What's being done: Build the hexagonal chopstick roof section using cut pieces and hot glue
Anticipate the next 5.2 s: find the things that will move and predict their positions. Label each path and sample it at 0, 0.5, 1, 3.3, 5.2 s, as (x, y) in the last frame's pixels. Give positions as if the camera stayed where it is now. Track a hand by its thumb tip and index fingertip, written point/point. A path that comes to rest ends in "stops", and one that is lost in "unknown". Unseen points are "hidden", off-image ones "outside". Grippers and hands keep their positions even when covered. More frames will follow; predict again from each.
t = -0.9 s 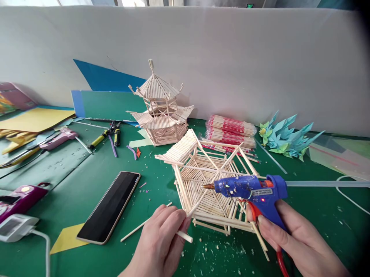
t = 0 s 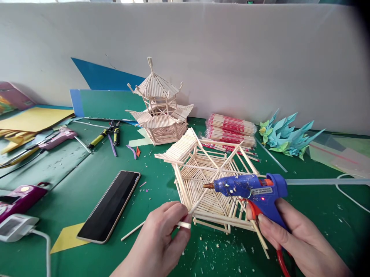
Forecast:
short cut chopstick piece: (182, 224) (180, 221) (181, 231) (186, 238) (187, 254)
left hand: (184, 221)/(185, 235) (186, 217)/(185, 232) (187, 218)/(195, 206) (186, 218)/(198, 204) (182, 231)/(191, 213)
right hand: (258, 211)/(250, 206) (258, 211)/(250, 209) (257, 212)/(253, 213) unknown

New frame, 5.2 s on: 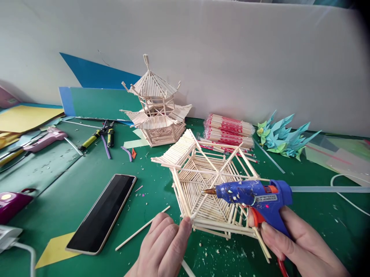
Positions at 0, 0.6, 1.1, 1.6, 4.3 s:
short cut chopstick piece: (187, 269) (178, 272) (179, 272) (177, 271) (182, 220)
left hand: (182, 242)/(192, 222) (184, 231)/(190, 217) (184, 233)/(196, 219) (184, 232)/(194, 220) (166, 239)/(178, 220)

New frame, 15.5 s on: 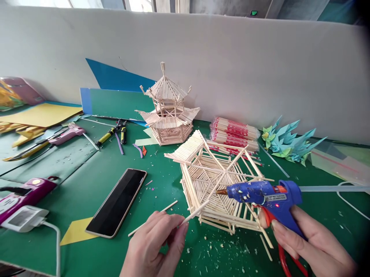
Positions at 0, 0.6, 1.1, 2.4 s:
left hand: (182, 229)/(185, 231) (182, 227)/(185, 234) (182, 223)/(187, 237) (182, 227)/(191, 238)
right hand: (276, 223)/(266, 209) (272, 215)/(262, 206) stops

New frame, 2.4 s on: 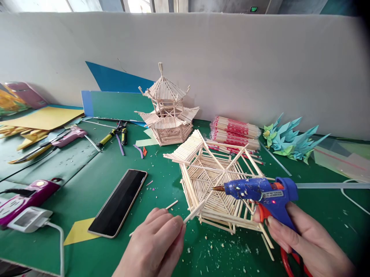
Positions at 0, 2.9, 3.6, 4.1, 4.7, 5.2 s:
left hand: (181, 227)/(189, 237) (197, 220)/(208, 210) (199, 219)/(207, 208) (197, 220)/(207, 209) (164, 218)/(173, 223) (149, 208)/(149, 218)

